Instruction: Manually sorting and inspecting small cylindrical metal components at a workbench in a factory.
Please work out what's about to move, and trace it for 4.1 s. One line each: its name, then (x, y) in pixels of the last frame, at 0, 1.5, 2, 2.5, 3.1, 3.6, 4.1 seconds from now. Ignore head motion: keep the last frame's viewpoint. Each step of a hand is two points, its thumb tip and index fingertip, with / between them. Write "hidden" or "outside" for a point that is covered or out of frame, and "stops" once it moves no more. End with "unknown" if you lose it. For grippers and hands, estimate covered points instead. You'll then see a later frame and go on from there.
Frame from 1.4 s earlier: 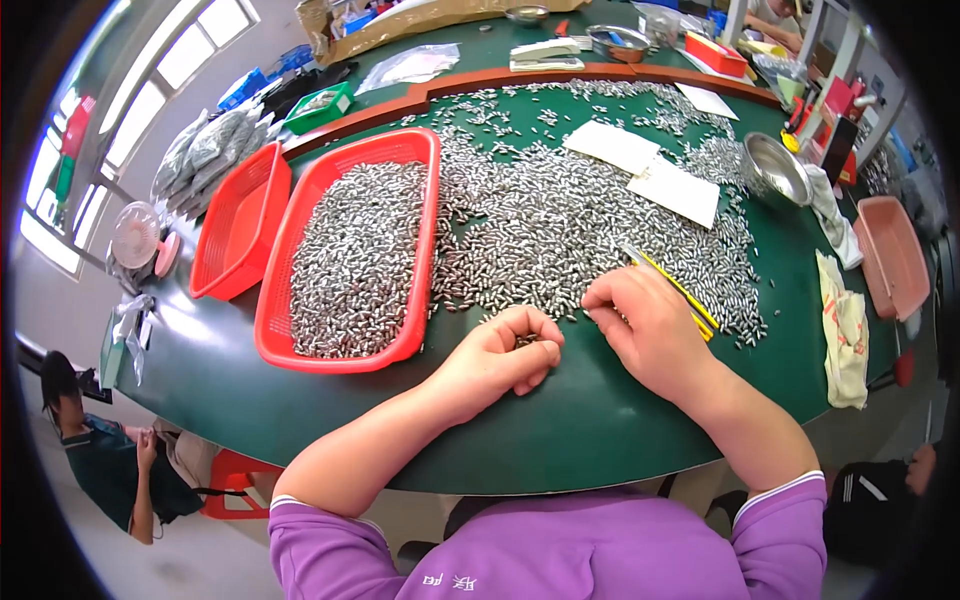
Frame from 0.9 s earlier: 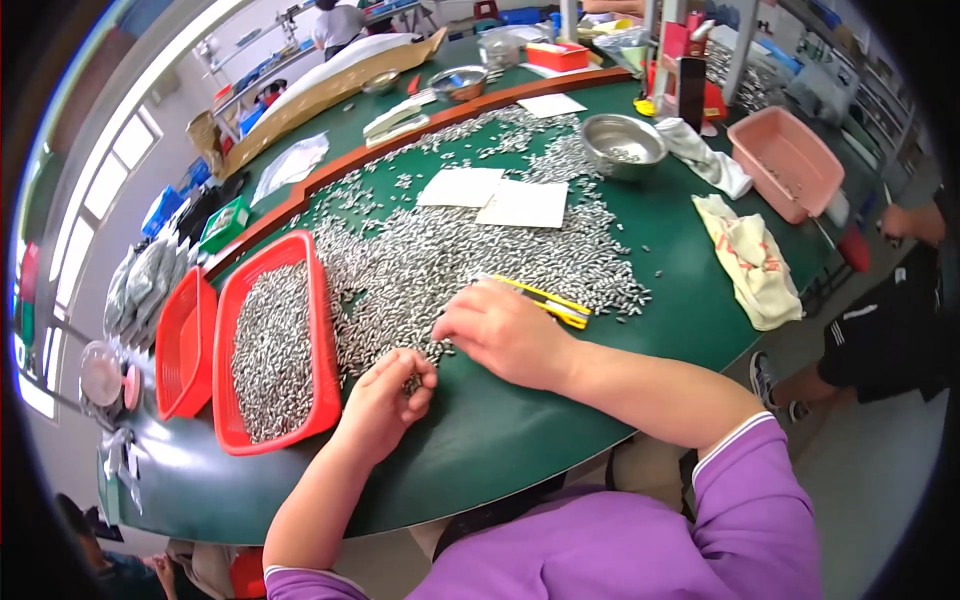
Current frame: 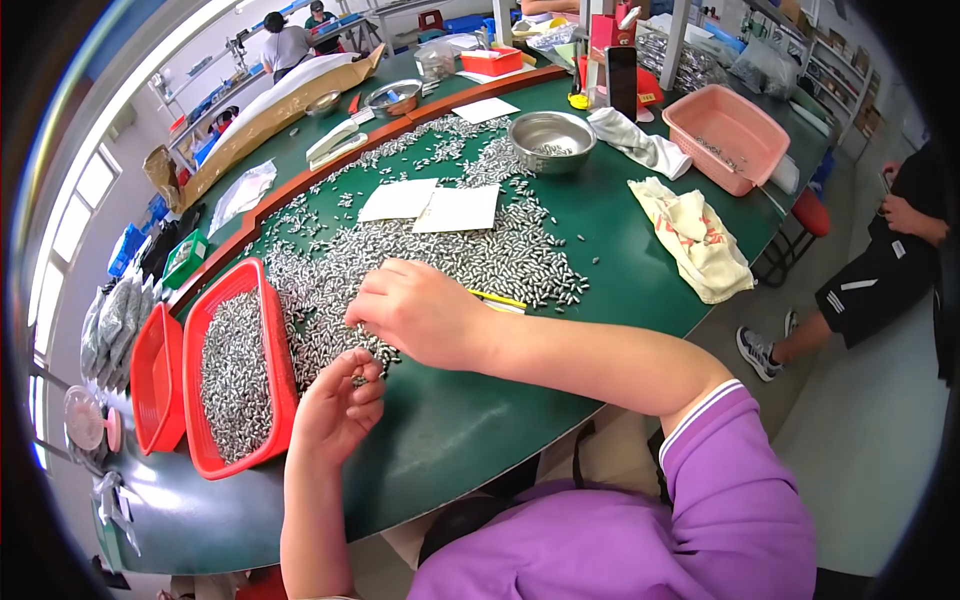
handful of small silver metal cylinders: (357, 382) (379, 403) (371, 388) (368, 387) (379, 400) stops
left hand: (350, 353)/(362, 357) (382, 372)/(391, 372) (362, 364)/(376, 363) (355, 361)/(373, 359) (379, 370)/(387, 372) stops
right hand: (369, 328)/(359, 321) (402, 356)/(388, 350) (417, 343)/(404, 336) (421, 368)/(419, 359) (399, 366)/(397, 354) (399, 369)/(390, 359) (398, 358)/(386, 347)

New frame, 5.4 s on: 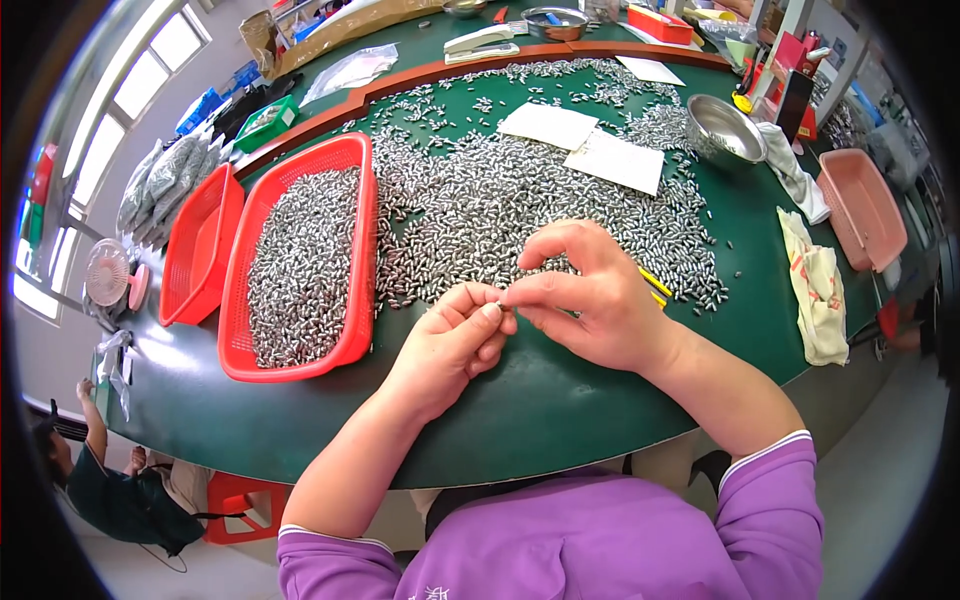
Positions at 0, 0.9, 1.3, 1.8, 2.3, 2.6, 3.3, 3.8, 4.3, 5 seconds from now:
yellow utility knife: (650, 282) (603, 248) (564, 343) (551, 356) (550, 358) (561, 364) (561, 366) (629, 223) (651, 242) (651, 242)
handful of small silver metal cylinders: (477, 339) (460, 329) (472, 340) (465, 347) (465, 347) (464, 346) (466, 346) (462, 331) (455, 326) (470, 335)
left hand: (494, 304)/(505, 301) (489, 324)/(482, 318) (489, 348)/(480, 337) (487, 351)/(477, 345) (489, 350)/(476, 349) (488, 352)/(475, 351) (489, 350)/(479, 348) (497, 323)/(489, 322) (468, 294)/(471, 310) (480, 305)/(486, 315)
right hand: (528, 308)/(517, 296) (596, 253)/(608, 240) (545, 346)/(538, 313) (537, 358)/(523, 333) (531, 357)/(520, 336) (534, 353)/(518, 336) (534, 357)/(522, 343) (614, 217)/(607, 199) (538, 290)/(535, 268) (527, 313)/(523, 299)

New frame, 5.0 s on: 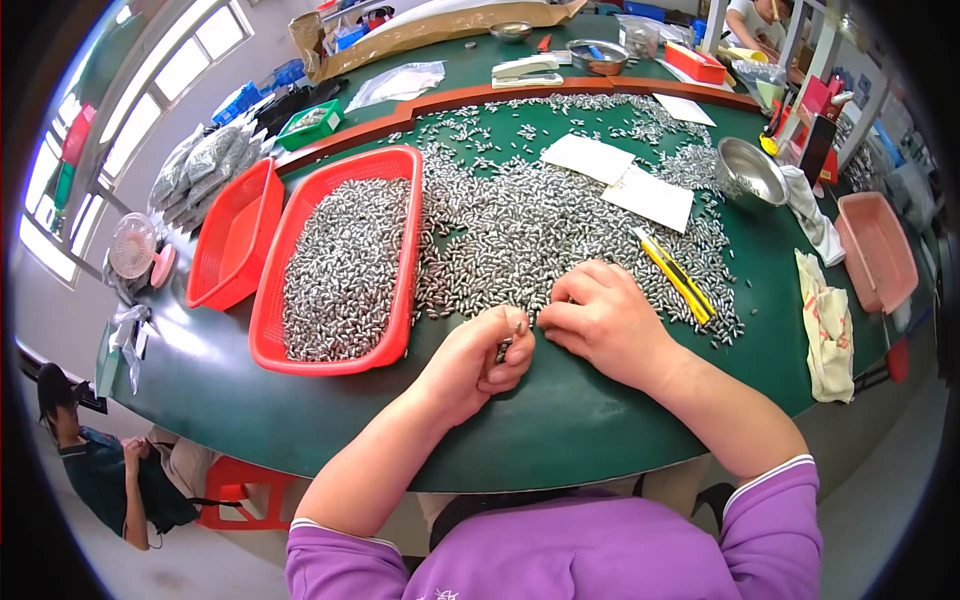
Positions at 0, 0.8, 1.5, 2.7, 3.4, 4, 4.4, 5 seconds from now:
yellow utility knife: (677, 277) (677, 277) (677, 277) (677, 277) (663, 260) (576, 354) (576, 368) (581, 378)
left hand: (514, 322)/(519, 332) (528, 333)/(539, 329) (537, 335)/(536, 332) (521, 316)/(537, 320) (528, 340)/(519, 335) (521, 357)/(510, 347) (517, 359)/(505, 352) (516, 355)/(502, 354)
right hand: (555, 334)/(553, 320) (553, 323)/(552, 314) (552, 340)/(552, 324) (558, 325)/(554, 307) (656, 263)/(665, 245) (577, 366)/(565, 337) (563, 371)/(551, 347) (558, 363)/(547, 349)

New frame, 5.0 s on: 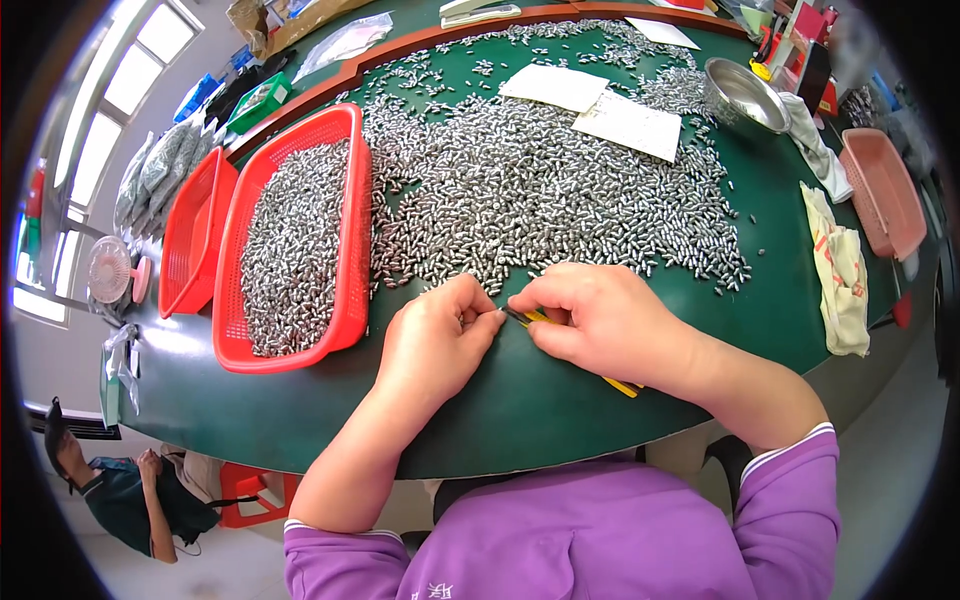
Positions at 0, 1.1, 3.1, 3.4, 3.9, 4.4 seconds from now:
yellow utility knife: (567, 342) (639, 222) stops
handful of small silver metal cylinders: (466, 319) (446, 287) (471, 302) (470, 301) (484, 327) (484, 322)
left hand: (493, 318)/(478, 319) (436, 252)/(447, 263) (473, 277)/(484, 265) (472, 270)/(484, 266) (499, 293)/(510, 292) (499, 287)/(506, 293)
right hand: (539, 326)/(526, 310) (543, 276)/(545, 265) (552, 271)/(551, 257) (545, 288)/(544, 276) (527, 299)/(519, 283) (525, 298)/(517, 282)

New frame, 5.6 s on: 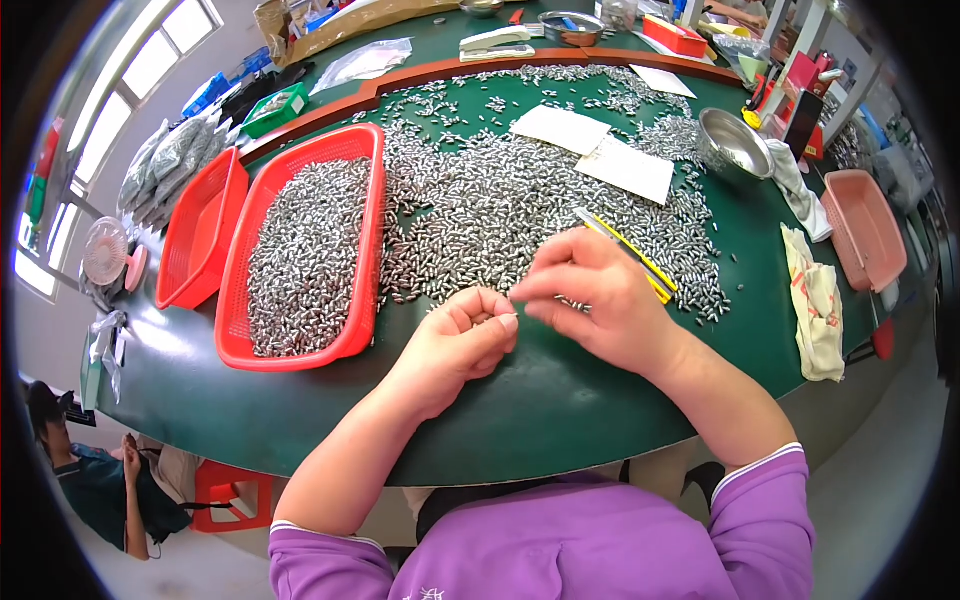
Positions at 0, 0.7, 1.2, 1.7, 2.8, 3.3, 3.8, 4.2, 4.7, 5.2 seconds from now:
yellow utility knife: (631, 253) (579, 321) (556, 347) (545, 353) (558, 358) (624, 262) stops
handful of small silver metal cylinders: (482, 324) (473, 334) (466, 339) (459, 340) (462, 339) (425, 309) (449, 309) (479, 337) (478, 329) (474, 329)
left hand: (509, 321)/(508, 317) (494, 337)/(483, 328) (489, 341)/(480, 330) (485, 342)/(471, 337) (487, 340)/(474, 336) (432, 263)/(434, 283) (448, 274)/(466, 281) (508, 319)/(512, 321) (504, 313)/(513, 311) (499, 305)/(510, 308)
right hand: (536, 314)/(530, 295) (568, 331)/(560, 295) (544, 349)/(528, 323) (530, 355)/(515, 333) (530, 349)/(514, 335) (544, 283)/(528, 268) (528, 326)/(527, 315) (520, 318)/(517, 310) (529, 301)/(518, 290) (528, 314)/(521, 302)

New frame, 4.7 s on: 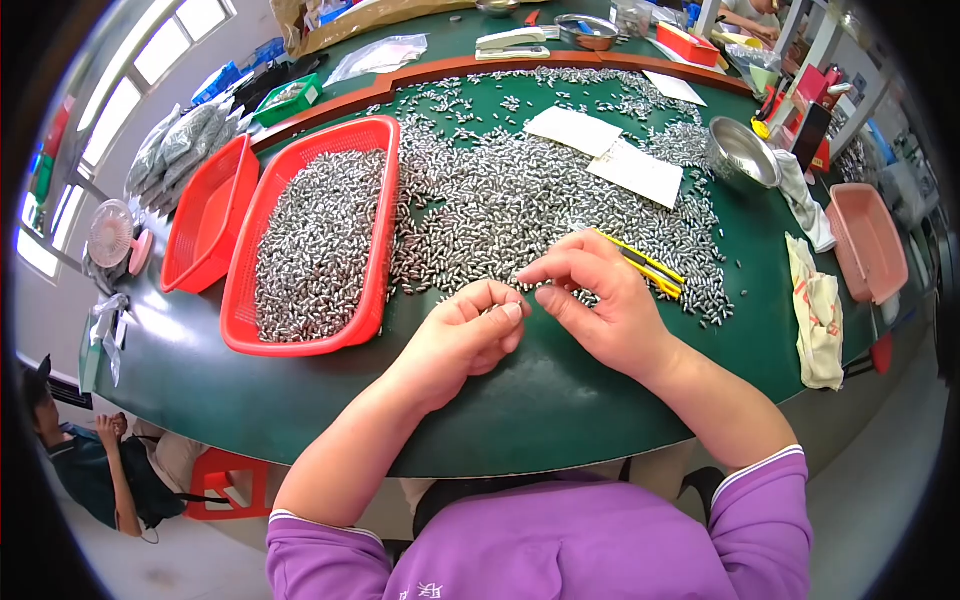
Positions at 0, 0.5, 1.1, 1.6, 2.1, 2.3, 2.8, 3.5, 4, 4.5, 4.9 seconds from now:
handful of small silver metal cylinders: (487, 322) (484, 323) (479, 321) (472, 316) (471, 316) (479, 330) (490, 338) (486, 335) (473, 320) (471, 326) (440, 300)
left hand: (514, 308)/(523, 307) (510, 300)/(520, 303) (485, 294)/(501, 285) (481, 285)/(493, 281) (482, 280)/(491, 283) (502, 292)/(512, 298) (518, 312)/(522, 316) (503, 298)/(515, 303) (479, 274)/(494, 283) (477, 280)/(490, 293) (437, 250)/(453, 256)
right hand: (540, 296)/(529, 285) (538, 309)/(532, 297) (536, 315)/(530, 301) (532, 321)/(528, 308) (543, 316)/(550, 304) (544, 298)/(548, 284) (536, 311)/(528, 298) (538, 310)/(528, 295) (518, 338)/(524, 312) (518, 333)/(524, 321) (552, 283)/(522, 271)

